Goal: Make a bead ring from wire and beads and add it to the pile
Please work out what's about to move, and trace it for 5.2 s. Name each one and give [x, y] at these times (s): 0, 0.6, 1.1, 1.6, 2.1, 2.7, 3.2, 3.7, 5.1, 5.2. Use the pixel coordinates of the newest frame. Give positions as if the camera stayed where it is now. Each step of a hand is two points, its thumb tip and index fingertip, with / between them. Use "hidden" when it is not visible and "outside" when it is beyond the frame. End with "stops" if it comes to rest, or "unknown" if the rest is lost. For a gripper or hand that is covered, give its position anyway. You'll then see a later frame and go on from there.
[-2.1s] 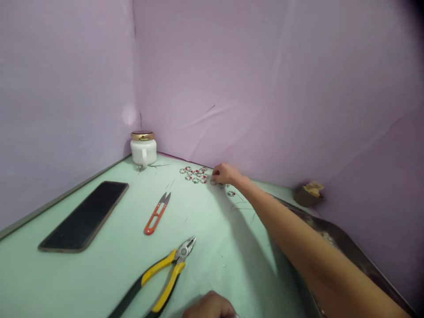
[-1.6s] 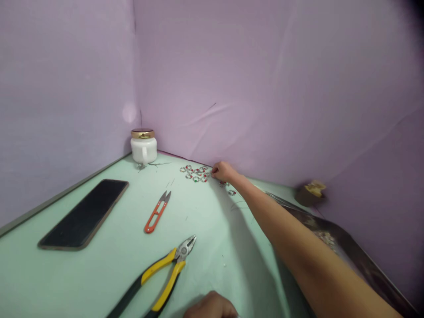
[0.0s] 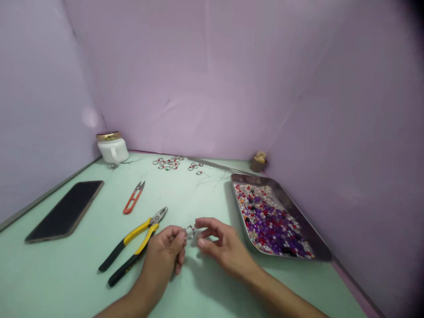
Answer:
beaded wire ring: [190, 232] [191, 234] [192, 236] [183, 224] [191, 231] [195, 227] [194, 228] [193, 228] [198, 237] [199, 237]
beaded wire ring: [181, 158] [181, 158] [175, 167] [172, 172] stops
right hand: [198, 237]/[196, 222] [181, 158]/[182, 157] [178, 166]/[176, 167] [185, 177]/[179, 178] [194, 232]/[192, 230] [199, 228]/[196, 231] [200, 227]/[195, 233] [200, 226]/[197, 224] [197, 235]/[196, 232] [196, 235]/[195, 231]

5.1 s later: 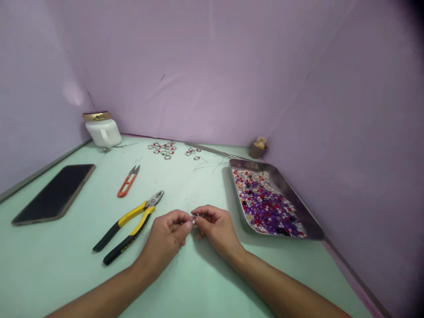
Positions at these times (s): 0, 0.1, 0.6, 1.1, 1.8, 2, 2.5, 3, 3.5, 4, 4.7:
left hand: [194, 222]/[192, 224] [195, 224]/[194, 225] [194, 223]/[192, 225] [193, 222]/[190, 222] [193, 220]/[191, 221] [191, 218]/[190, 219] [191, 218]/[189, 219] [186, 218]/[185, 215] [185, 214]/[186, 215] [186, 215]/[183, 214] [191, 220]/[189, 216]
right hand: [193, 217]/[192, 214] [193, 218]/[191, 214] [193, 217]/[193, 212] [195, 219]/[194, 216] [194, 220]/[194, 218] [193, 220]/[194, 214] [193, 220]/[191, 219] [198, 213]/[195, 205] [189, 224]/[186, 222] [188, 224]/[188, 222] [190, 223]/[186, 227]

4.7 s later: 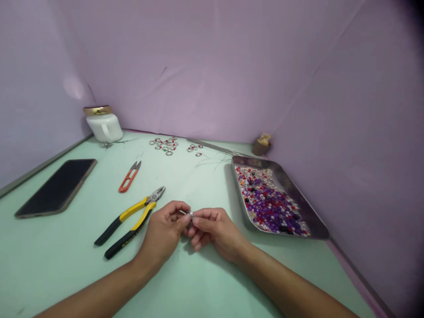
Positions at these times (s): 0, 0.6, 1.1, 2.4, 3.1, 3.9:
right hand: [192, 220]/[187, 224] [197, 226]/[190, 228] [197, 221]/[191, 227] [197, 218]/[192, 223] [197, 210]/[194, 211] [196, 218]/[192, 212]

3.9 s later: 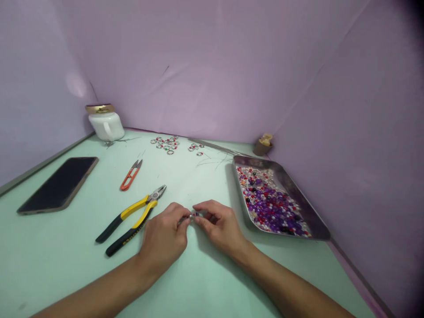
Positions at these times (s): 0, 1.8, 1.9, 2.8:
beaded wire ring: [193, 215] [176, 150] stops
right hand: [197, 217]/[193, 211] [187, 152]/[181, 151] [185, 151]/[180, 151] [256, 170]/[250, 168]

